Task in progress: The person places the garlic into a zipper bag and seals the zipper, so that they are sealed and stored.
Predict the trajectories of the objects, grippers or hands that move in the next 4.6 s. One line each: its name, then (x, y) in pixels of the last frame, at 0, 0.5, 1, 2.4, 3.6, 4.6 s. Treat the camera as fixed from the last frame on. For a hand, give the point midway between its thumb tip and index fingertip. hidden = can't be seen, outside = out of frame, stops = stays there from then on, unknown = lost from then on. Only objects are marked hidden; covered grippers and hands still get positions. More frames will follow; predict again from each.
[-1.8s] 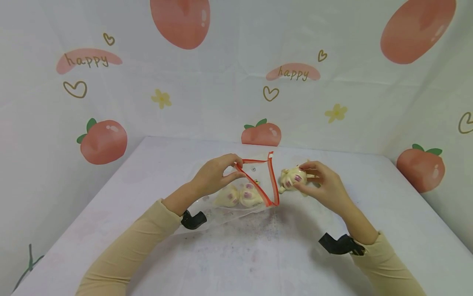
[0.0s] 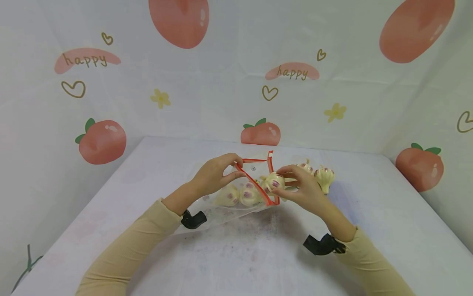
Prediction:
garlic bulb: (273, 183) (270, 185) (268, 186) (259, 192) (253, 187) (253, 187)
left hand: (241, 173) (241, 172) (242, 172) (244, 167) (238, 165) (235, 161)
right hand: (273, 184) (269, 185) (267, 186) (260, 188) (286, 178) (326, 171)

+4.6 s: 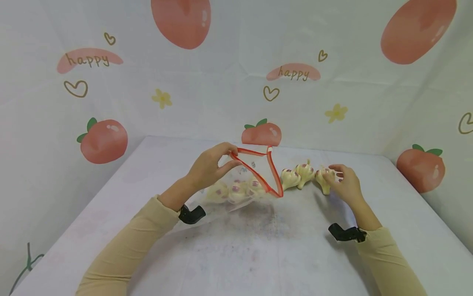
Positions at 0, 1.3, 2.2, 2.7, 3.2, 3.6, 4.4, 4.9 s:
garlic bulb: (325, 178) (325, 178) (325, 179) (328, 177) (330, 172) (327, 168) (319, 163) (315, 162)
right hand: (327, 171) (323, 176) (325, 179) (327, 177) (329, 172) (326, 167) (318, 162) (314, 162)

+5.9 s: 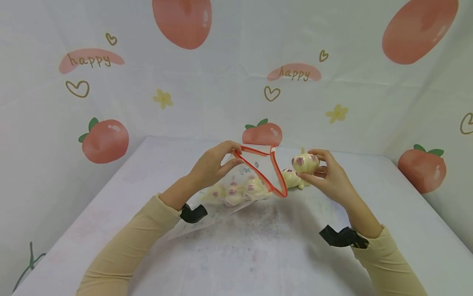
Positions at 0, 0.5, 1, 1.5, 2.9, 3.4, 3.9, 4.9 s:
garlic bulb: (305, 164) (299, 166) (293, 168) (285, 170) (273, 173) (268, 173) (262, 175) (234, 188)
right hand: (304, 164) (298, 167) (290, 170) (283, 172) (271, 174) (268, 175) (263, 176) (259, 180)

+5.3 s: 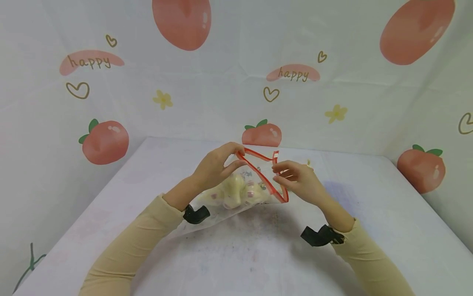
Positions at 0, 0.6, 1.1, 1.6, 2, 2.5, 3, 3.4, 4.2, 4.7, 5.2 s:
left hand: (242, 161) (241, 160) (240, 160) (240, 160) (241, 160) (241, 161) (240, 160) (240, 161) (241, 160) (240, 159) (236, 154)
right hand: (272, 176) (303, 163) (310, 164) (310, 167) (309, 169) (307, 171) (304, 171) (306, 170) (313, 167) (317, 163) (317, 160)

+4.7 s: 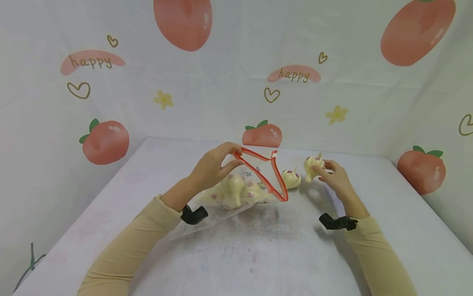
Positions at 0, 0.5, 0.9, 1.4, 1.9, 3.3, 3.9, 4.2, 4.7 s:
garlic bulb: (314, 167) (314, 164) (313, 162) (312, 161) (312, 159) (302, 159) (297, 162) (292, 164) (287, 166)
left hand: (240, 160) (236, 155) (233, 147) (232, 144) (235, 148) (238, 150) stops
right hand: (317, 164) (317, 161) (316, 159) (315, 157) (315, 156) (304, 159) (298, 162) (294, 165) (289, 166)

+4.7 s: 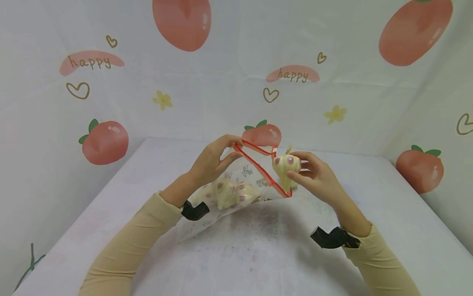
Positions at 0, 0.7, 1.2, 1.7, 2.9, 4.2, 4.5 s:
garlic bulb: (286, 166) (279, 169) (276, 168) (273, 170) (256, 186) stops
right hand: (288, 166) (279, 169) (275, 169) (272, 170) (277, 172) (297, 167) (297, 169)

